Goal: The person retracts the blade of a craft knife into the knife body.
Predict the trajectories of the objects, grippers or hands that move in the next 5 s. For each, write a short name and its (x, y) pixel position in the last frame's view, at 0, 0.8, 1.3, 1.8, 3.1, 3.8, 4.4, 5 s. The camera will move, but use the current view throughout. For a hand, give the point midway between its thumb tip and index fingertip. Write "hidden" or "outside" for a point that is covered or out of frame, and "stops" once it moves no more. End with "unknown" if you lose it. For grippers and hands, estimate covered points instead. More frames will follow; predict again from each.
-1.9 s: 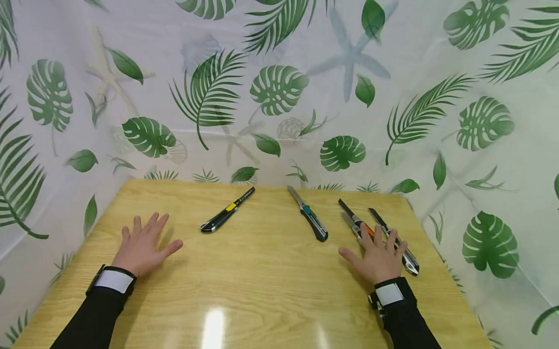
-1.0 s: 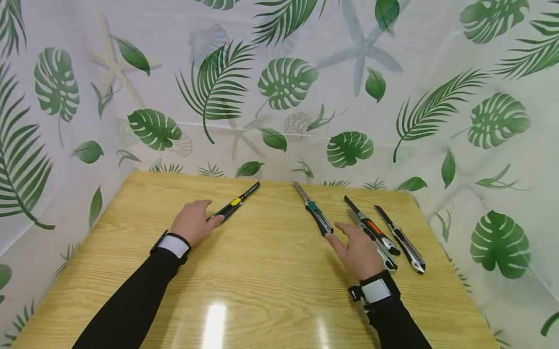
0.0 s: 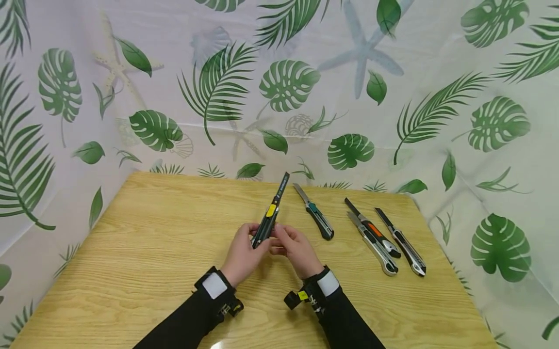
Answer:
black and yellow craft knife: (267, 221) (276, 246) (277, 256) (279, 250) (282, 242) stops
left hand: (274, 227) (281, 221) (287, 229) (282, 231) (286, 261) (287, 260) (286, 258) (284, 256)
right hand: (283, 222) (282, 230) (280, 238) (286, 224) (286, 219) (283, 219) (281, 219) (280, 224)

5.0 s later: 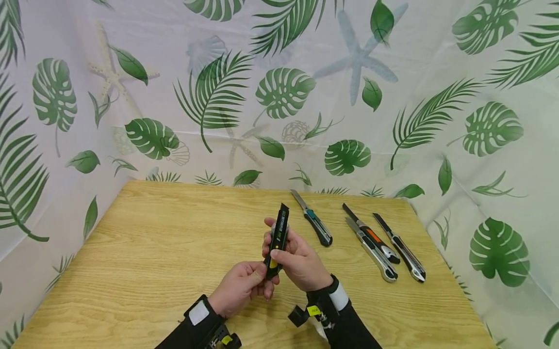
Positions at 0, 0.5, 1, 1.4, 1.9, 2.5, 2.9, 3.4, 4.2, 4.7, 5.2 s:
black and yellow craft knife: (277, 246) (276, 245) (275, 243) (275, 242) (258, 240) (197, 206) (204, 210) (199, 215) stops
teal and grey craft knife: (317, 226) (317, 226) (317, 226) (317, 226) (317, 226) (317, 226) (317, 226) (317, 226) (314, 221) (300, 219) (273, 229)
left hand: (281, 263) (281, 264) (280, 260) (275, 248) (262, 241) (210, 216) (217, 220) (233, 218) (269, 253) (273, 245) (276, 238)
right hand: (278, 230) (275, 237) (275, 233) (283, 228) (277, 233) (279, 238) (280, 238) (300, 226) (321, 227) (304, 216) (280, 223)

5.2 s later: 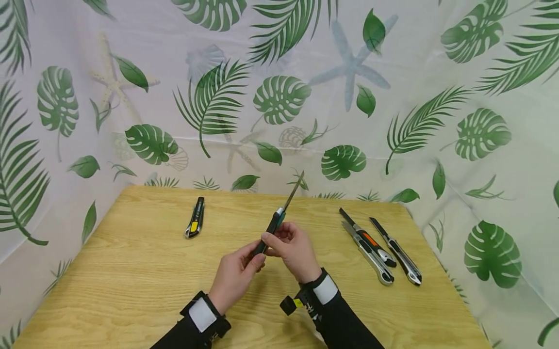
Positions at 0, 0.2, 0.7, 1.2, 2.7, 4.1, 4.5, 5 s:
teal and grey craft knife: (270, 232) (268, 236) (279, 247) (279, 248) (271, 243) (271, 242) (267, 240) (247, 224)
left hand: (274, 241) (274, 245) (284, 255) (285, 257) (280, 251) (273, 249) (275, 251) (258, 236)

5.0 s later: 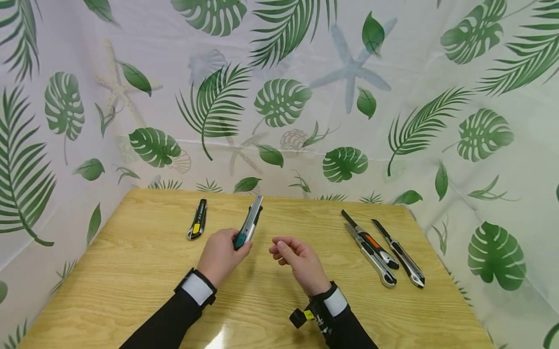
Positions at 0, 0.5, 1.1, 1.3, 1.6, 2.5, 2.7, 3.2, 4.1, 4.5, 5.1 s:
teal and grey craft knife: (248, 225) (231, 213) (229, 212) (223, 219) stops
silver and black craft knife: (376, 261) (376, 261) (376, 261) (376, 261) (376, 261) (366, 251) (361, 255) (333, 255) (281, 237) (281, 243) (282, 246)
left hand: (259, 238) (245, 226) (241, 225) (242, 227) (247, 228) (262, 259) (263, 261) (270, 263) (283, 248) (287, 254) (289, 257)
right hand: (284, 236) (286, 236) (286, 237) (287, 236) (306, 231) (369, 251) (365, 251) (330, 240) (285, 216) stops

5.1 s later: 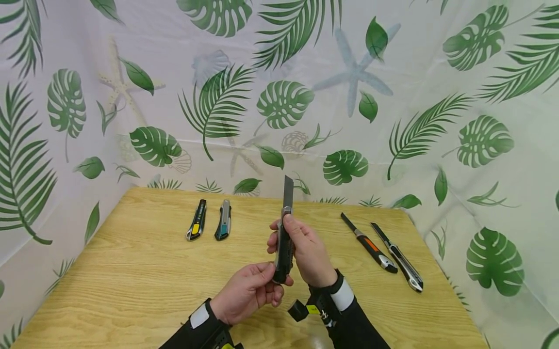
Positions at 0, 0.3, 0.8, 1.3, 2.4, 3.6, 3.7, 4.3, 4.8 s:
silver and black craft knife: (284, 248) (284, 250) (283, 249) (282, 247) (276, 237) (281, 237) (282, 236) (264, 219) (259, 215)
left hand: (290, 259) (290, 261) (290, 261) (290, 259) (283, 249) (292, 254) (293, 252) (273, 230) (269, 228)
right hand: (288, 219) (287, 221) (286, 221) (285, 220) (277, 230) (285, 238) (286, 238) (292, 241) (293, 242)

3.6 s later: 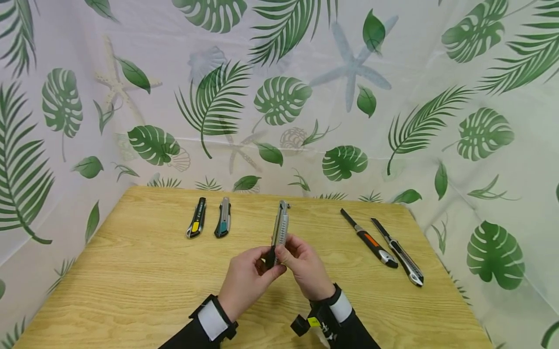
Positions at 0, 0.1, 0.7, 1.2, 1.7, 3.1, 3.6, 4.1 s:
silver and black craft knife: (279, 234) (280, 233) (262, 216) (258, 212) stops
black and orange craft knife: (376, 246) (376, 246) (376, 246) (376, 246) (376, 246) (340, 238) (293, 237) (294, 244)
left hand: (291, 251) (292, 249) (273, 228) (269, 226) (271, 225) (282, 267) (294, 250) (295, 257)
right hand: (284, 235) (285, 235) (292, 238) (292, 239) (297, 238) (340, 225) (301, 219) (301, 214)

